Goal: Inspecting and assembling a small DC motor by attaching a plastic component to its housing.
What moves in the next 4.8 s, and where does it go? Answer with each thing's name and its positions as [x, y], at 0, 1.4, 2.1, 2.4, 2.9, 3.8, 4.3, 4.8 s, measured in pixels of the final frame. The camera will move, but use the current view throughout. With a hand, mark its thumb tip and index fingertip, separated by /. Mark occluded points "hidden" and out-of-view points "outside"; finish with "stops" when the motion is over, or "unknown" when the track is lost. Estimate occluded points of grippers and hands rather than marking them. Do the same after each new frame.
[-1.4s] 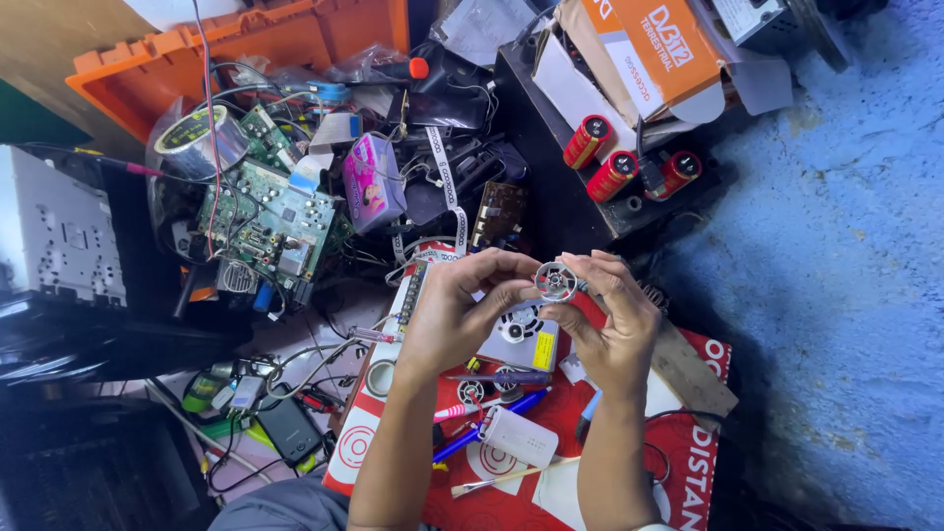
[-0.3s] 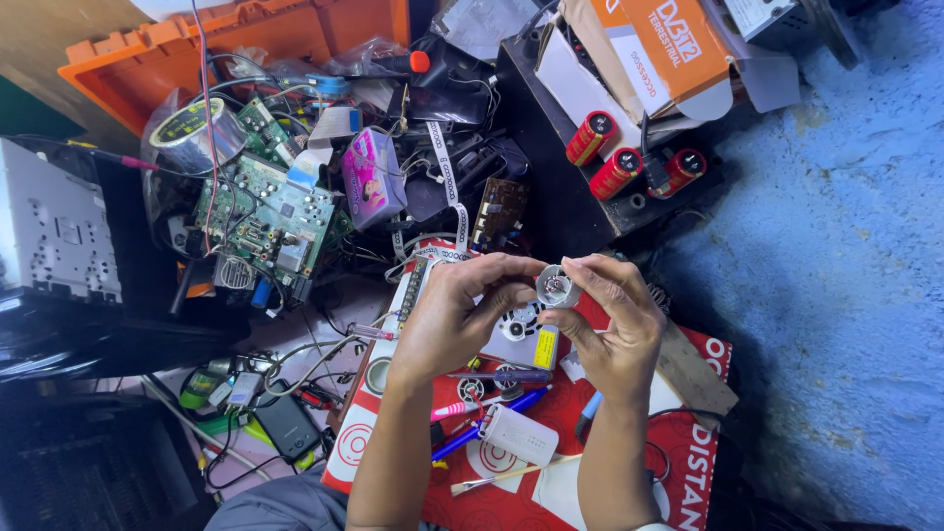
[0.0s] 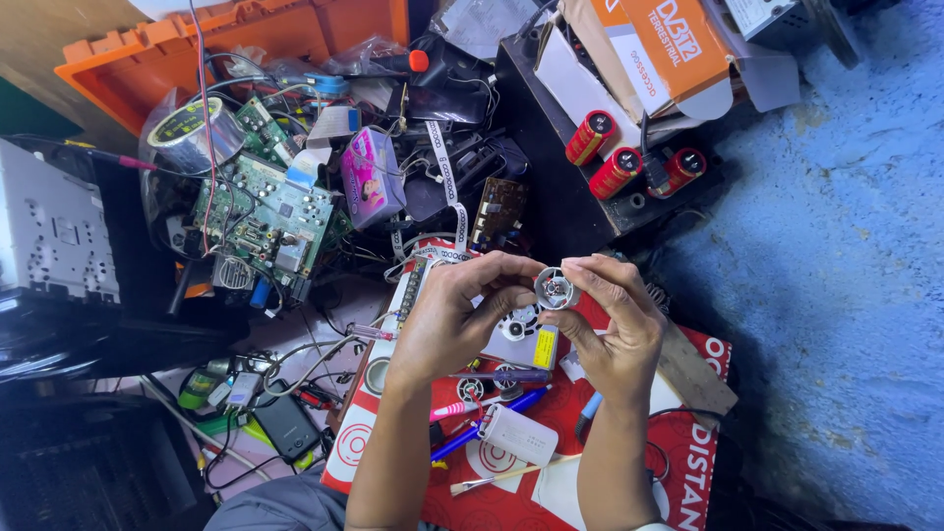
left hand: [535, 291]/[544, 274] [545, 309]/[544, 282] stops
right hand: [541, 306]/[569, 266] [549, 322]/[566, 271] [556, 326]/[565, 269] [554, 317]/[565, 275] [552, 316]/[568, 288] stops

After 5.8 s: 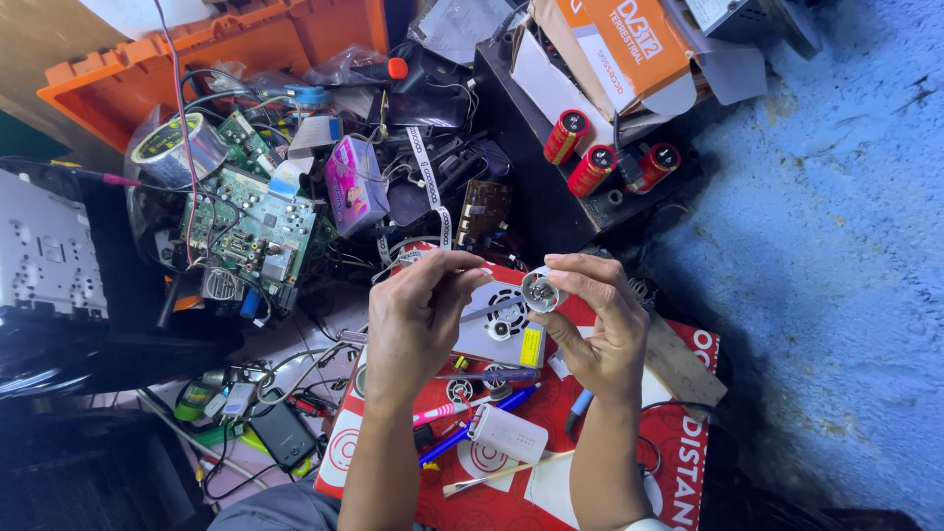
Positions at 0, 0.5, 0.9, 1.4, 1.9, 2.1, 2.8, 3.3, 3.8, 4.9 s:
white cylindrical motor housing: [543, 289] [555, 285] [583, 291] [591, 299] [591, 301] [589, 301] [589, 298] [592, 289] [559, 270] [526, 249]
small white plastic cap with black center: [500, 329] [500, 329] [500, 329] [500, 329] [499, 331] [498, 331] [510, 326] [547, 292] [517, 269] [476, 255]
left hand: [482, 272]/[488, 263] [487, 274]/[474, 279] [493, 269]/[494, 263] [493, 344]/[502, 320] [504, 343]/[496, 315] [502, 342]/[495, 317] [514, 337]/[507, 309] [544, 307]/[545, 265] [518, 288]/[522, 256] [483, 275]/[479, 234]
right hand: [533, 306]/[549, 279] [541, 303]/[564, 270] [569, 310]/[598, 271] [577, 317]/[606, 277] [576, 319]/[604, 277] [578, 321]/[604, 278] [581, 320]/[601, 275] [590, 316]/[595, 267] [561, 295]/[576, 235] [538, 265]/[534, 220]

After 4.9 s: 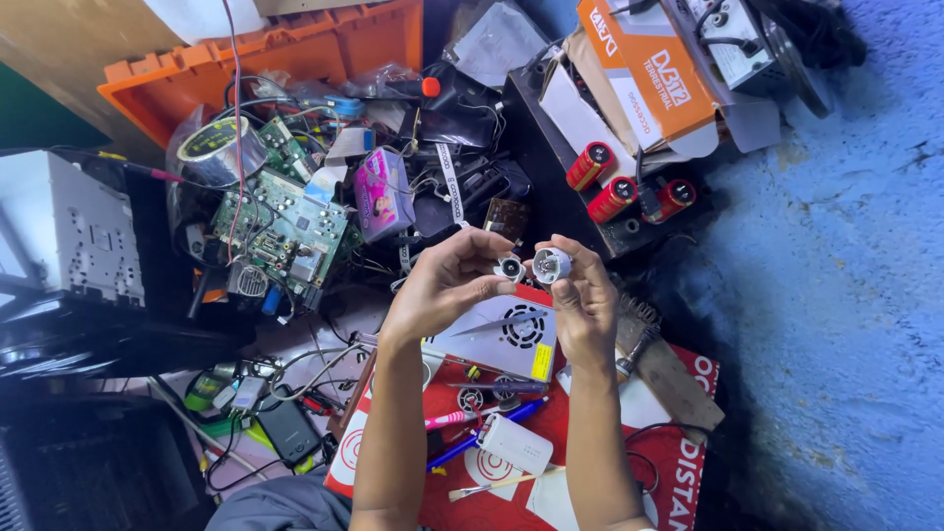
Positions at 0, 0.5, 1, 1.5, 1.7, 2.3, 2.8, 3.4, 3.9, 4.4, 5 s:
white cylindrical motor housing: [552, 265] [548, 268] [556, 268] [547, 269] [548, 269] [563, 268] [569, 271] [573, 277] [573, 274] [568, 270] [564, 271]
small white plastic cap with black center: [510, 268] [516, 268] [520, 270] [513, 269] [512, 268] [525, 273] [535, 274] [536, 275] [538, 275] stops
left hand: [513, 287]/[510, 248] [522, 289]/[518, 258] [522, 292]/[518, 263] [515, 287]/[511, 257] [514, 287]/[510, 257] [527, 292]/[524, 263] [538, 296]/[533, 270] [531, 287]/[535, 266] [537, 294]/[539, 267] [540, 295]/[538, 267] [546, 299]/[544, 271]
right hand: [563, 281]/[561, 239] [556, 285]/[559, 245] [576, 281]/[560, 239] [542, 291]/[556, 251] [536, 289]/[565, 242] [575, 284]/[569, 243] [584, 290]/[576, 249] [593, 293]/[579, 252] [583, 292]/[581, 251] stops

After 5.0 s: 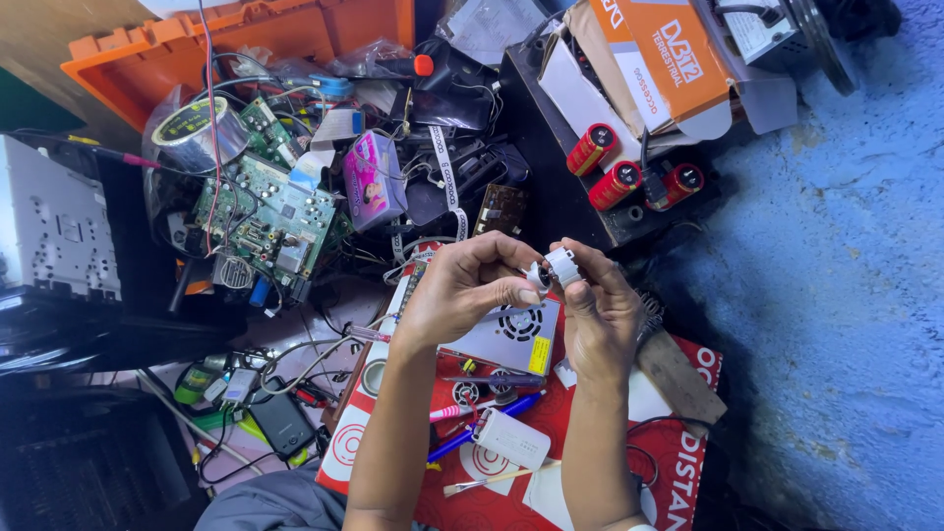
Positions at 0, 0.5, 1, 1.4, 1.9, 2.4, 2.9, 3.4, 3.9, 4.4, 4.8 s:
small white plastic cap with black center: [538, 276] [539, 275] [537, 279] [540, 281] [544, 284] [548, 288] [554, 286] [557, 284] [550, 285] hidden hidden
left hand: [542, 298]/[539, 268] [543, 296]/[540, 267] [543, 291]/[537, 263] [548, 299]/[541, 254] [551, 294]/[550, 251] [550, 296]/[543, 254] [560, 300]/[552, 251] [562, 295]/[555, 246] [553, 289]/[555, 243] [542, 280]/[541, 253] [524, 260]/[552, 250]
right hand: [581, 284]/[575, 246] [571, 283]/[571, 246] [564, 284]/[561, 251] [579, 279]/[570, 244] [580, 278]/[570, 245] [582, 275]/[565, 248] [587, 267]/[567, 260] [591, 267]/[576, 259] [581, 275]/[572, 238] [556, 292]/[578, 246] [539, 296]/[569, 258]

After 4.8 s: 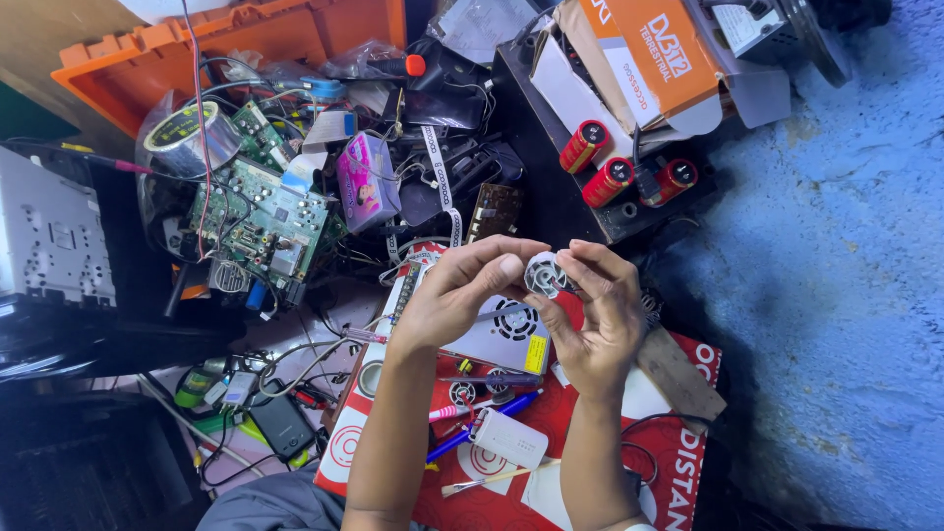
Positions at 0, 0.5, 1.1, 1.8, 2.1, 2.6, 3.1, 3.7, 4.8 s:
white cylindrical motor housing: [546, 274] [557, 290] [566, 290] [565, 292] [566, 291] [564, 290] [568, 285] [571, 285] [585, 279]
left hand: [517, 260]/[545, 249] [533, 286]/[556, 269] [544, 288]/[562, 287] [545, 288]/[561, 284] [545, 286]/[562, 285] [545, 285]/[563, 287] [550, 278]/[563, 281] [552, 280]/[565, 282] [574, 301]/[562, 257]
right hand: [533, 296]/[563, 257] [544, 309]/[571, 277] [551, 313]/[576, 277] [556, 309]/[577, 274] [555, 310]/[576, 273] [553, 310]/[575, 273] [556, 306]/[583, 263] [551, 305]/[583, 266] [616, 285]/[578, 249]

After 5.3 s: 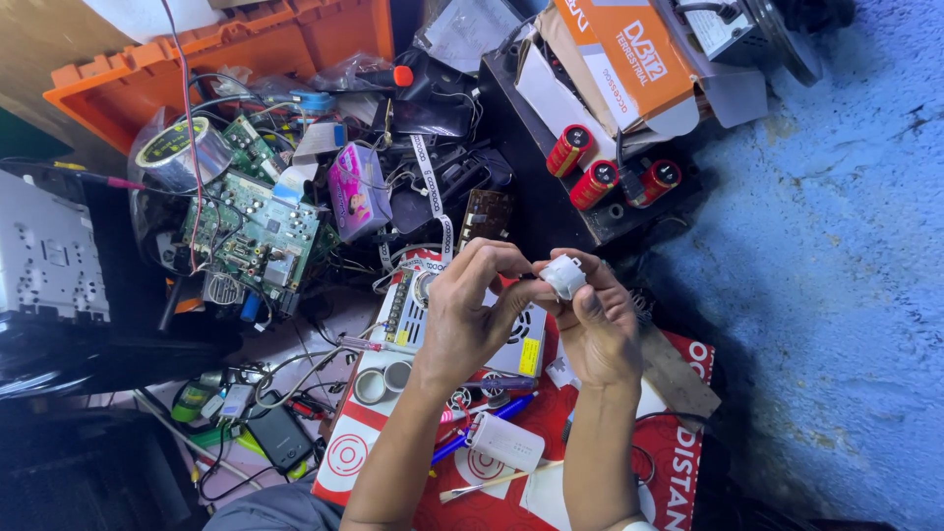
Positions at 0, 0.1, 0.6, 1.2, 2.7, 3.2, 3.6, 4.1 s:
left hand: [550, 284]/[536, 263] [548, 282]/[538, 266] [544, 280]/[543, 264] [539, 282]/[532, 269] [528, 277]/[532, 252] [531, 278]/[533, 256] [538, 282]/[546, 250] [537, 286]/[544, 257]
right hand: [587, 290]/[560, 250] [589, 287]/[558, 248] [587, 291]/[569, 247] [577, 296]/[564, 254] [536, 290]/[578, 242] [539, 287]/[583, 244] [536, 292]/[581, 251] [537, 298]/[566, 264]

